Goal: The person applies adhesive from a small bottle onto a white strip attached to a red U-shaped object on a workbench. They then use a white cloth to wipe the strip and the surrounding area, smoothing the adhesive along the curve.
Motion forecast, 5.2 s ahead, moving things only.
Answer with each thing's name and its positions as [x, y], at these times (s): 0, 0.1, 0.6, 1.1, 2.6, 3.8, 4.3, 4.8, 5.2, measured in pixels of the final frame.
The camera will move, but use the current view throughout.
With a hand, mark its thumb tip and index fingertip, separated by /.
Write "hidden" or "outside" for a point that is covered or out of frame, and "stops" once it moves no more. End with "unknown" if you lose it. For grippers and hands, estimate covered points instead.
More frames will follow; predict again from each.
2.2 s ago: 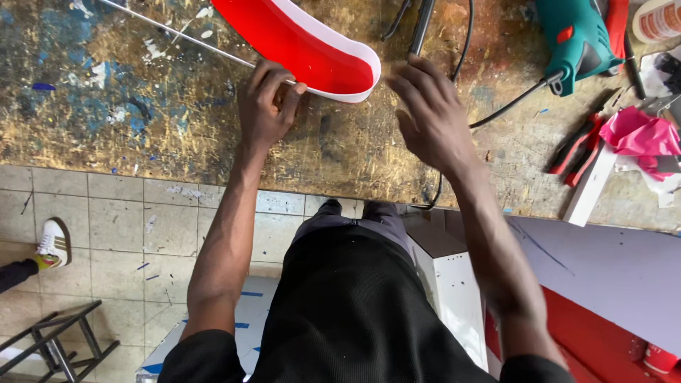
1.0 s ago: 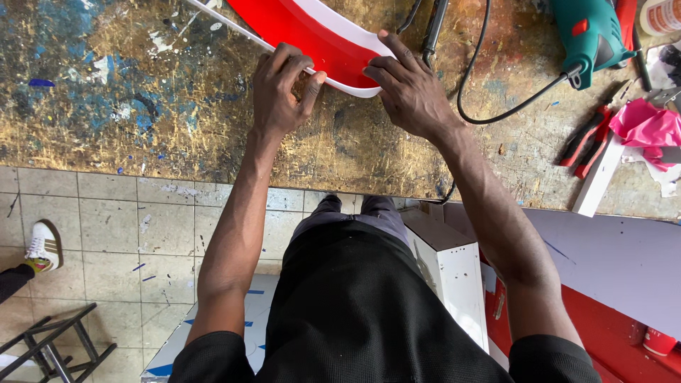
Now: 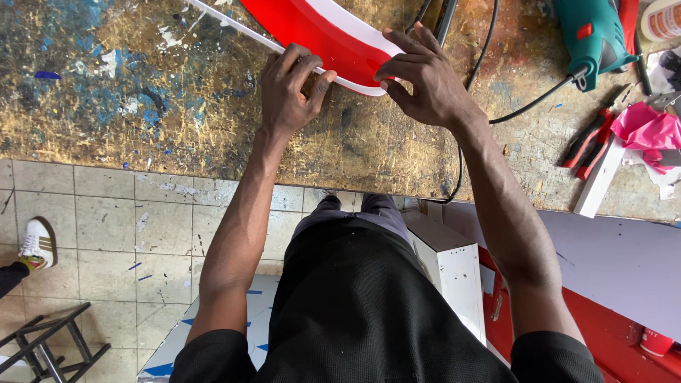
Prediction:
long white plastic strip: [331, 78] [332, 78] [333, 82] [344, 84] [345, 88] [345, 88] [348, 90] [349, 88] [349, 83]
left hand: [333, 73]/[324, 64] [333, 74]/[324, 64] [335, 77]/[330, 62] [345, 74]/[330, 71] [347, 78]/[327, 73] [346, 78]/[328, 72] [350, 78]/[333, 75] [350, 76]/[333, 72] [349, 71]/[332, 71]
right hand: [386, 81]/[378, 78] [386, 80]/[379, 80] [382, 82]/[374, 82] [416, 77]/[404, 67] [429, 98]/[413, 91] unknown

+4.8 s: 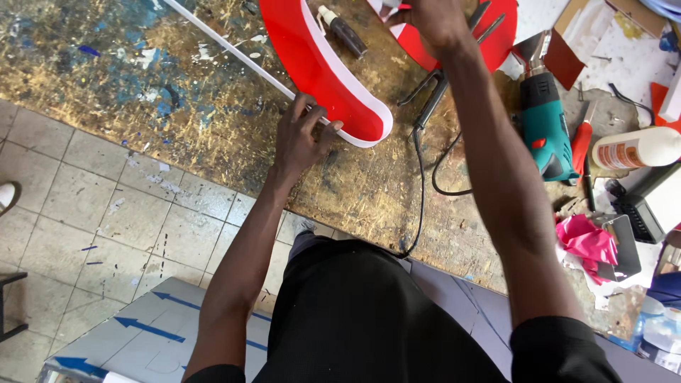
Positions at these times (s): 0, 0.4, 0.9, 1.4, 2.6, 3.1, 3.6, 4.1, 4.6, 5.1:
small white glue bottle: [389, 10] [388, 70] [376, 98] [371, 101] [372, 97] [421, 42] [378, 57] stops
left hand: [340, 123]/[329, 116] [340, 119]/[327, 115] [342, 128]/[331, 121] [342, 138]/[328, 128] [342, 141]/[328, 131] [340, 124]/[333, 113] [339, 124]/[327, 117] [339, 121]/[326, 121] [339, 123]/[328, 116] [336, 121]/[329, 113]
right hand: outside [376, 82]/[383, 70] [366, 109]/[366, 93] [364, 111]/[363, 99] [362, 107]/[361, 93] [421, 54]/[437, 42] [386, 76]/[386, 46] [372, 131]/[371, 129] [372, 134]/[373, 134] [371, 134]/[372, 135]

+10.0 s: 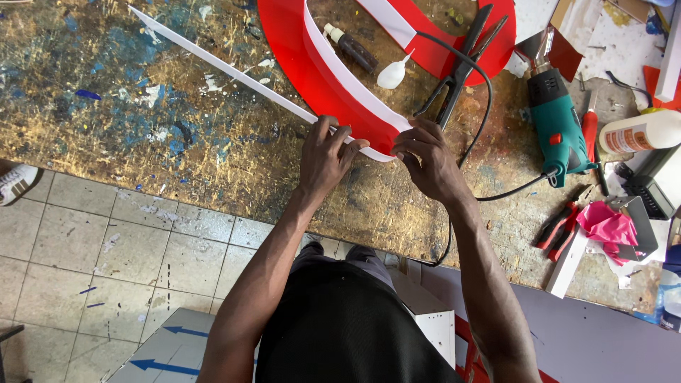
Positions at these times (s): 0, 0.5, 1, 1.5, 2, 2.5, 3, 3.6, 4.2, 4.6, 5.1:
dark brown spray bottle: [354, 50] [354, 50] [354, 50] [354, 50] [353, 50] [351, 19] [441, 111] [424, 139] [483, 146] [480, 156] [477, 167]
right hand: [395, 155]/[393, 156] [394, 156]/[392, 155] [394, 155]/[393, 156] [397, 155]/[393, 155] [366, 64]/[354, 48] [347, 32]/[354, 18] [412, 118]/[419, 110] [404, 130]/[418, 150] [471, 146]/[496, 125] [454, 120]/[462, 105] [453, 8]/outside

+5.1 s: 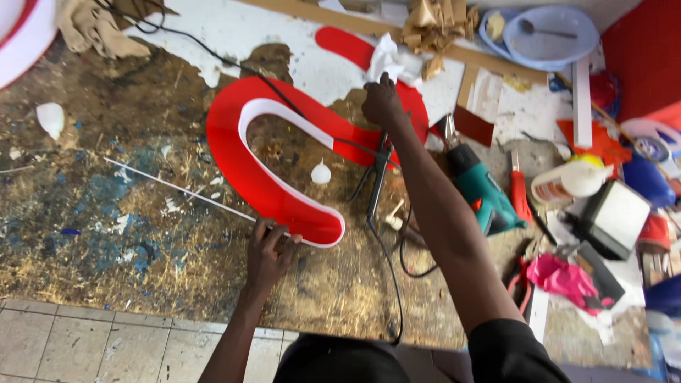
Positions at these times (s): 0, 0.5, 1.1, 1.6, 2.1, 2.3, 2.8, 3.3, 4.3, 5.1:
white cloth: [392, 61] [343, 90] [354, 280] [366, 264] [334, 251] stops
right hand: [370, 104]/[368, 93] [374, 77]/[372, 69] [360, 264]/[357, 245] [376, 259]/[364, 250] [351, 247]/[332, 236] [342, 250]/[330, 237] [332, 243]/[325, 234] stops

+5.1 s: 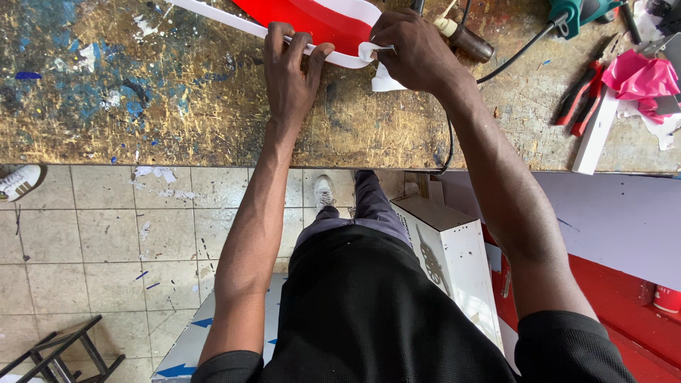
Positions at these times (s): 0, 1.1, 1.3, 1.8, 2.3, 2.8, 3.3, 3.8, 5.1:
white cloth: [377, 63] [376, 62] [376, 62] [376, 63] [407, 89] [390, 94] [392, 99] stops
right hand: [373, 50]/[363, 41] [373, 50]/[369, 44] [375, 50]/[365, 42] [375, 49]/[369, 42] [407, 75]/[405, 59] [383, 115]/[375, 84] [368, 75]/[386, 72] [351, 65]/[399, 12] [370, 95]/[361, 79]

